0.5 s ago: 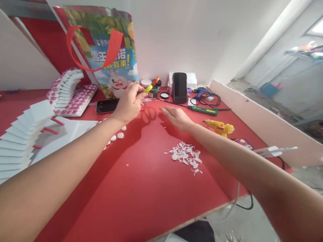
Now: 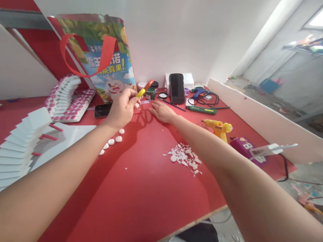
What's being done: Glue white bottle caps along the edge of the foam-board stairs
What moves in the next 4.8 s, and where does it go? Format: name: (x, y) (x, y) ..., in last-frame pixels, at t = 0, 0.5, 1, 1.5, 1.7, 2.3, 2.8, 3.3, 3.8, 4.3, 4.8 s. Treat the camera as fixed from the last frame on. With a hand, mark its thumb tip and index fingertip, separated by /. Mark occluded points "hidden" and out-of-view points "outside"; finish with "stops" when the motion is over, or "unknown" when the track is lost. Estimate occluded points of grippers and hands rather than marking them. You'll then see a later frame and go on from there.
scissors with yellow and red handles: (144, 89) (148, 99) (156, 105) (153, 103) (152, 101) (158, 106) (160, 104) (162, 104) (162, 99) (158, 86) (165, 95)
left hand: (139, 95)/(138, 99) (137, 103)/(135, 105) (147, 116)/(148, 119) (145, 113)/(144, 115) (144, 111)/(144, 113) (150, 117)/(152, 118) (155, 115)/(154, 118) (160, 114)/(159, 116) (161, 113)/(158, 114) (157, 105)/(154, 108) (154, 103)/(153, 107)
right hand: (150, 109)/(151, 107) (158, 95)/(153, 107) (157, 102)/(160, 108) (161, 114)/(169, 117) (167, 116)/(171, 122) (168, 111)/(171, 117) (160, 120)/(158, 127) (168, 126)/(173, 136) (169, 118)/(170, 118) (173, 128)/(180, 135) (165, 121)/(161, 115)

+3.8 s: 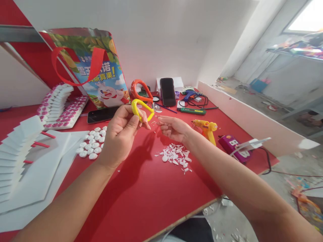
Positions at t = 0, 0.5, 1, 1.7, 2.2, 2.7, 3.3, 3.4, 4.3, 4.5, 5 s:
scissors with yellow and red handles: (144, 103) (141, 91) (150, 99) (144, 97) (145, 97) (161, 121) (160, 118) (161, 118) (163, 118) (163, 118) (164, 123)
pile of white foam scraps: (176, 155) (176, 155) (176, 155) (176, 155) (176, 155) (180, 158) (189, 159) (193, 161) hidden hidden hidden
left hand: (145, 115)/(143, 116) (140, 108)/(139, 111) (139, 106)/(140, 110) (133, 103)/(133, 106) (132, 105)/(132, 107) (150, 127)/(160, 130) (157, 122)/(159, 126) (157, 122)/(159, 125) (161, 119)/(161, 123) (160, 120)/(160, 124) (163, 128)/(166, 134)
right hand: (159, 119)/(160, 120) (163, 129)/(170, 135) (157, 123)/(153, 117) (174, 143)/(173, 149) (146, 126)/(145, 116) (148, 192)/(144, 164) (156, 147)/(163, 133) (165, 151)/(173, 137) (119, 170)/(132, 146) (148, 168)/(165, 146) (224, 210)/(218, 188)

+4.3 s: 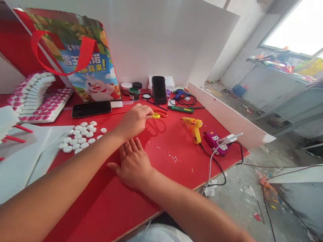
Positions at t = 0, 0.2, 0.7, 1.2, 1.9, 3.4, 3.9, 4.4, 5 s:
scissors with yellow and red handles: (154, 114) (154, 113) (155, 118) (155, 121) (167, 125) stops
white foam-board stairs on base: (9, 148) (9, 148) (9, 148) (9, 148) (9, 148) (9, 148) (27, 184) (83, 161) (105, 169)
left hand: (152, 114)/(152, 118) (151, 115)/(151, 119) (153, 123)/(157, 129) (154, 129)/(158, 132) (169, 141)/(172, 137) outside (44, 178)/outside (90, 162)/(47, 134) (102, 169)/(74, 141)
right hand: (109, 163)/(122, 141) (138, 160)/(155, 141) (204, 192)/(200, 175) (166, 163)/(184, 147) (215, 166)/(206, 159) (129, 131)/(125, 129) (131, 187)/(140, 153) (207, 183)/(198, 166) (150, 189)/(152, 157)

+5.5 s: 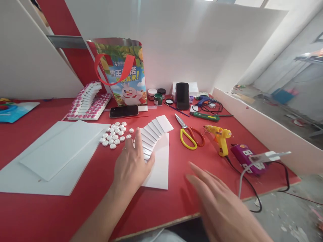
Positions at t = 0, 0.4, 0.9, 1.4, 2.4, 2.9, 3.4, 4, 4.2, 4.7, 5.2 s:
white foam-board stairs on base: (153, 148) (148, 142) (143, 139) stops
white bottle cap: (105, 143) (105, 143) (105, 143) (105, 143) (105, 143) (105, 143) (105, 143) (104, 142) (108, 141) (120, 137) (129, 138)
yellow hot glue gun: (220, 136) (220, 136) (220, 136) (220, 136) (220, 136) (220, 136) (220, 136) (220, 136) (220, 136) (217, 135) (227, 125)
left hand: (149, 149)/(138, 129) (141, 139)/(127, 120) (146, 140)/(142, 112) (181, 164)/(186, 137) (103, 125)/(104, 125) (90, 128)/(95, 123) (102, 139)/(104, 139) (105, 142)/(104, 143) unknown
right hand: (205, 201)/(187, 177) (155, 172)/(159, 148) (175, 115)/(152, 118) (159, 134)/(152, 125) (160, 140)/(173, 150) (160, 169)/(172, 162) (157, 162)/(171, 158) (157, 151)/(172, 152) (167, 147)/(179, 151) (213, 142)/(222, 144) (209, 131)/(212, 131)

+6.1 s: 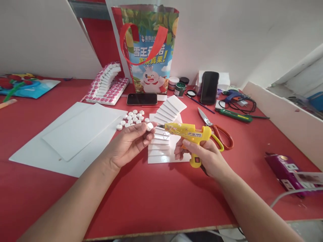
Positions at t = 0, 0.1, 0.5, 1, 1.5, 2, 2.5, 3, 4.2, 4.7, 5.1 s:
left hand: (150, 124)/(153, 124) (150, 125)/(152, 124) (153, 124)/(148, 131) (155, 126)/(149, 133) (157, 128)/(149, 134) (155, 127)/(148, 133) stops
right hand: (183, 141)/(179, 147) (183, 141)/(179, 148) (182, 141)/(181, 153) (179, 142)/(183, 160) (178, 143)/(186, 160) (178, 144)/(189, 160) (178, 144)/(186, 161) (179, 143)/(187, 161) (178, 144)/(188, 162) stops

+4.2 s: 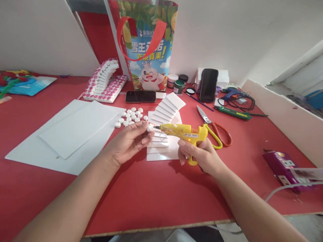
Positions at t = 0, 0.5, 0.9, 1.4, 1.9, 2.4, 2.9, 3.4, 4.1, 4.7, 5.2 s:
white bottle cap: (150, 128) (151, 128) (151, 128) (152, 129) (151, 128) (151, 127) (152, 126) (151, 124) (151, 157) stops
yellow hot glue gun: (186, 135) (186, 135) (186, 136) (187, 135) (187, 135) (188, 135) (187, 136) (190, 134) (198, 128) stops
left hand: (153, 124)/(147, 129) (154, 124)/(147, 130) (152, 123)/(147, 128) (155, 123)/(148, 131) (153, 123)/(148, 130) (153, 122)/(150, 124) (155, 125)/(151, 124) (155, 127)/(151, 124) (151, 156)/(146, 161) (152, 155)/(145, 162) (148, 161)/(148, 154)
right hand: (177, 141)/(187, 159) (177, 140)/(186, 159) (177, 142)/(187, 158) (178, 140)/(185, 160) (179, 141)/(186, 159) (179, 140)/(186, 157) (178, 140)/(185, 157) (182, 139)/(187, 155) (191, 129)/(192, 145) stops

